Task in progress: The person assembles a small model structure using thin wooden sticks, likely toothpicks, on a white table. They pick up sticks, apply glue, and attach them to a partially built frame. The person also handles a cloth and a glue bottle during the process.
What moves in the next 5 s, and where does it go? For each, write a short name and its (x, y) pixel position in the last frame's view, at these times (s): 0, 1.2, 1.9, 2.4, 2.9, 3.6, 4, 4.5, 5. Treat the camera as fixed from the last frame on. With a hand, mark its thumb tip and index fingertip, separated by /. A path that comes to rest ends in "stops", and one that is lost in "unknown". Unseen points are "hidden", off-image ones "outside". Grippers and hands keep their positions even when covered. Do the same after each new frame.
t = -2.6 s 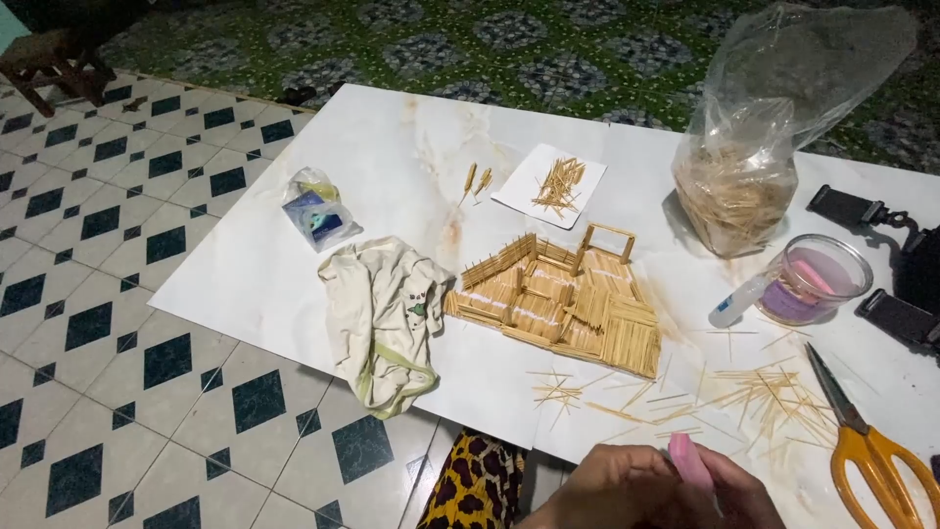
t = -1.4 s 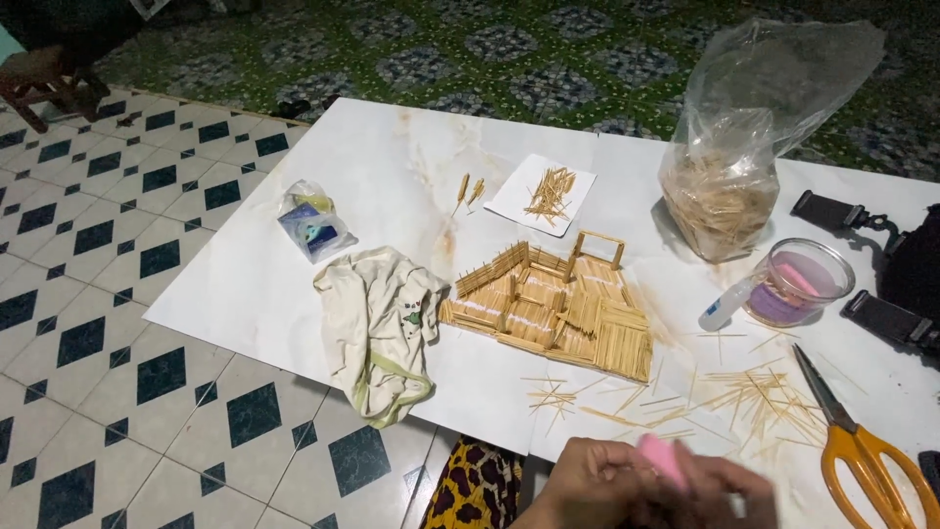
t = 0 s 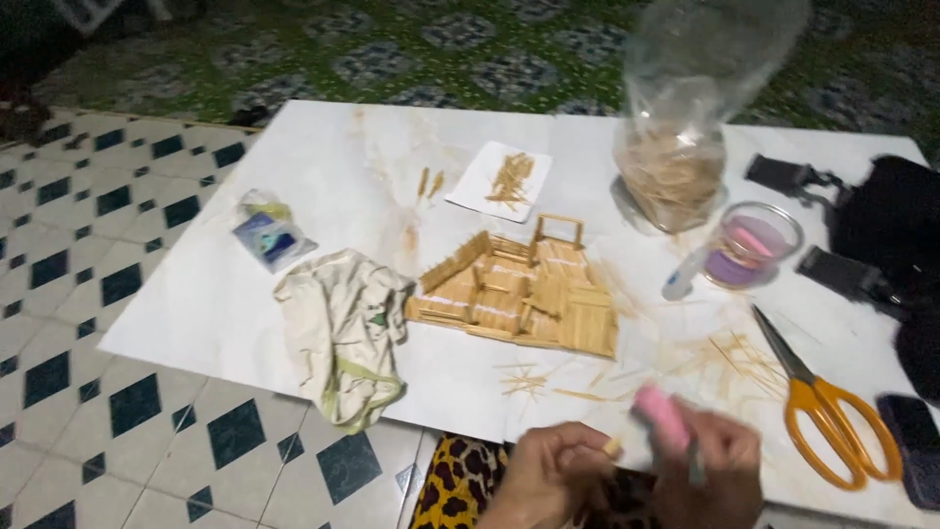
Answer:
pink rectangular block: (661, 417) (724, 388) (730, 391) (734, 392) (677, 398) (612, 435) (691, 411) (734, 400) (733, 397)
small dark metal cutter: (695, 463) hidden hidden hidden (710, 454) hidden hidden hidden (632, 400)
left hand: (608, 455)/(617, 453) (655, 409)/(643, 369) (640, 402)/(647, 406) (628, 398)/(646, 397) (653, 398)/(670, 403) (608, 448)/(623, 441) (589, 435)/(602, 428) (541, 412)/(560, 393) (379, 369)/(384, 330)
right hand: (657, 435)/(655, 400) (724, 398)/(745, 381) (727, 398)/(754, 385) (729, 396)/(755, 388) (684, 420)/(708, 390) (631, 448)/(634, 420) (691, 428)/(707, 403) (740, 420)/(761, 396) (628, 400)/(630, 383)

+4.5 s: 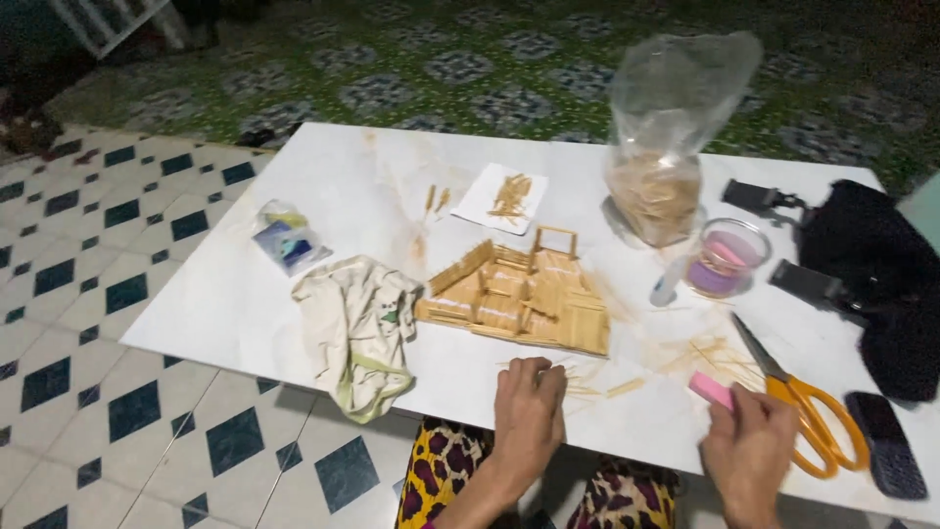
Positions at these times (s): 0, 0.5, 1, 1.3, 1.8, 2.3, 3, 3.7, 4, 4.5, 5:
cream cloth with green trim: (357, 329) (353, 320) (322, 305) (327, 311) stops
toothpick model structure: (517, 298) (517, 298) (517, 298) (517, 298) (517, 300) (519, 300) (526, 302) (534, 299) stops
left hand: (540, 393)/(557, 375) (391, 358)/(397, 322) (386, 317)/(396, 273) (402, 310)/(411, 265) (405, 320)/(408, 274) (443, 333)/(406, 276) (458, 339)/(409, 288) (471, 355)/(425, 304) (448, 355)/(417, 315) (540, 372)/(558, 353) (549, 380)/(566, 370)
right hand: (718, 407)/(735, 385) (618, 384)/(619, 368) (594, 357)/(614, 335) (592, 355)/(607, 337) (598, 351)/(609, 339) (558, 368)/(555, 348) (587, 380)/(584, 372) (599, 370)/(594, 374) (601, 376)/(599, 378) (594, 364)/(601, 377) (621, 384)/(620, 378)

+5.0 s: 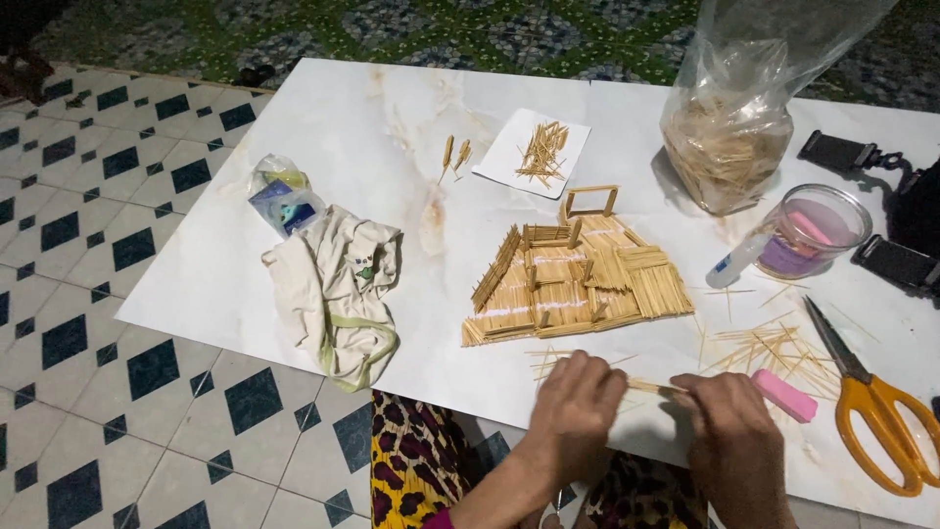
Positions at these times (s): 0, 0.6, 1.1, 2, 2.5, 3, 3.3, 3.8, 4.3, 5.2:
left hand: (594, 389)/(617, 379) (467, 309)/(471, 306) (481, 308)/(485, 297) (483, 305)/(484, 297) (477, 305)/(481, 296) (471, 305)/(474, 306) (470, 302)/(474, 304) (471, 304)/(474, 304) (470, 305)/(474, 304) (461, 310)/(468, 304)
right hand: (681, 396)/(678, 386) (712, 385)/(706, 386) (703, 384)/(707, 384) (701, 385)/(703, 387) (656, 370)/(671, 361) (505, 290)/(496, 281) (492, 290)/(483, 284) (487, 296)/(480, 290) (479, 300)/(472, 295) (474, 301)/(466, 293)

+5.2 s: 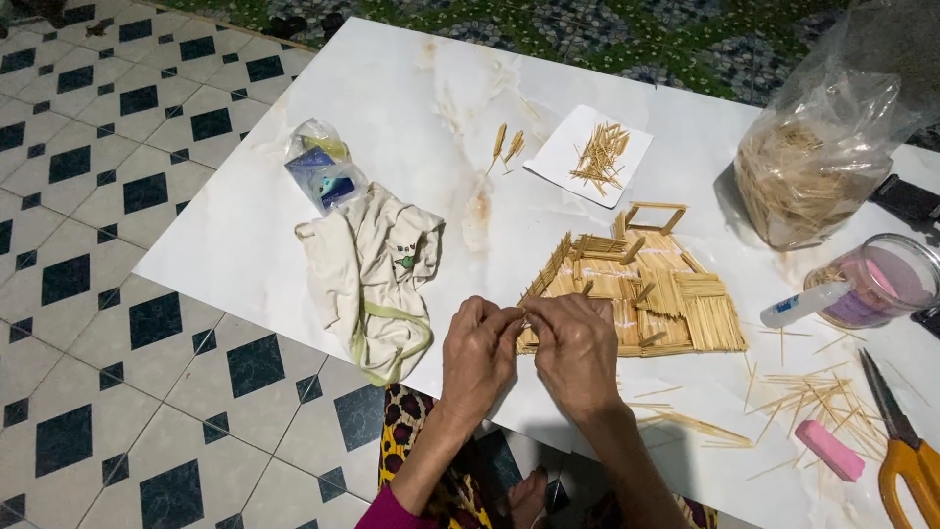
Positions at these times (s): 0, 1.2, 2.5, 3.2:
left hand: (517, 324)/(524, 318) (523, 316)/(525, 315) (543, 282)/(542, 290) (550, 295)/(548, 303)
right hand: (531, 317)/(523, 307) (528, 319)/(519, 310) (705, 434)/(717, 432) (695, 433)/(704, 435)

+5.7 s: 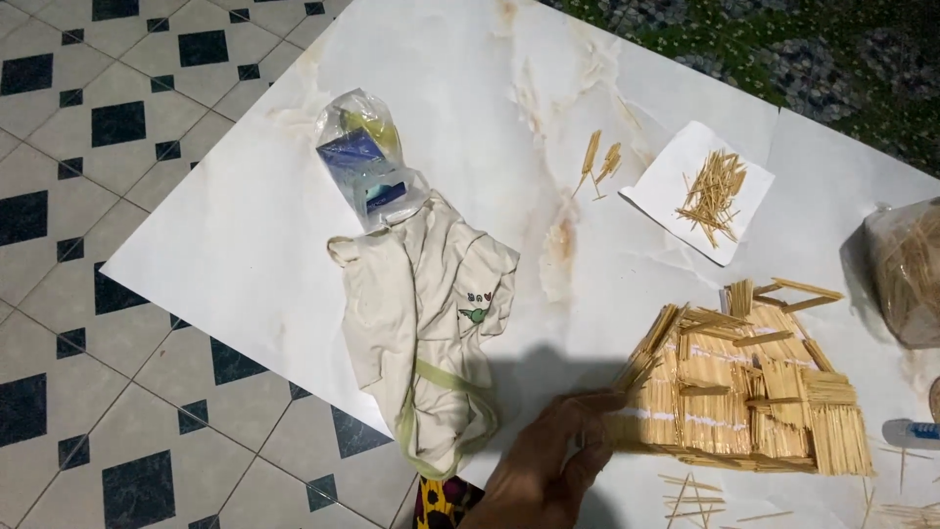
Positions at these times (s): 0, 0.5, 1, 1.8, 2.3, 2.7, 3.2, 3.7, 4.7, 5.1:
short toothpick piece: hidden hidden hidden hidden hidden outside (713, 500) (711, 488) outside outside
left hand: (596, 450)/(594, 455) (609, 454)/(608, 386) (717, 392)/(718, 392) outside unknown

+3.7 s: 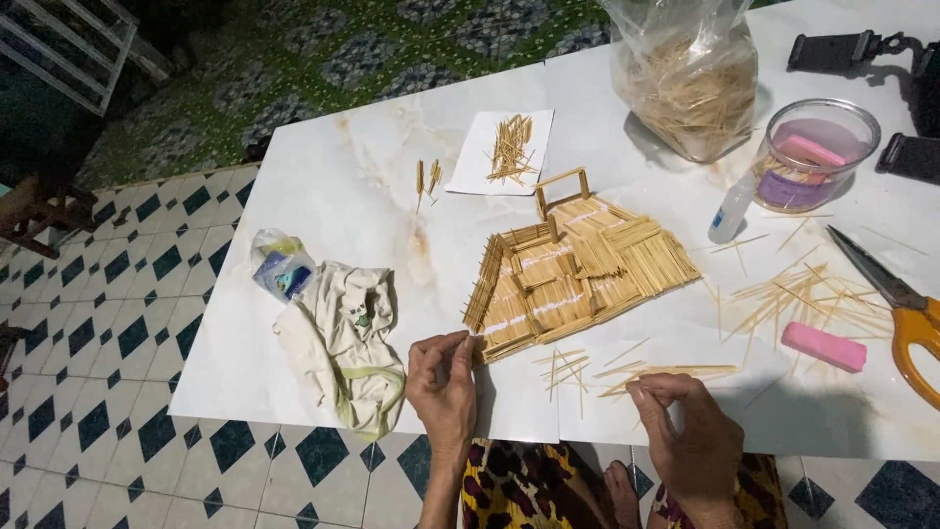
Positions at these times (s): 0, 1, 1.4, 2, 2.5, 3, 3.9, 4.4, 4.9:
short toothpick piece: (477, 338) (421, 355) (625, 425) (659, 443) hidden hidden hidden (484, 407) (515, 436)
small dark metal cutter: hidden hidden hidden hidden (637, 442) (570, 467) hidden hidden hidden
left hand: (469, 342)/(469, 337) (410, 366)/(404, 362) (604, 415)/(606, 417) (664, 461)/(664, 449) (626, 448)/(629, 438) (547, 443)/(549, 436) (473, 388)/(457, 344) (484, 390)/(472, 349) (507, 417)/(489, 366)
right hand: (639, 390)/(644, 385) (656, 373)/(662, 370) (652, 419)/(654, 408) (665, 441)/(659, 417) (658, 442)/(654, 391) (567, 438)/(561, 415) (577, 387)/(568, 382) (678, 306)/(658, 307) (690, 283)/(666, 286)

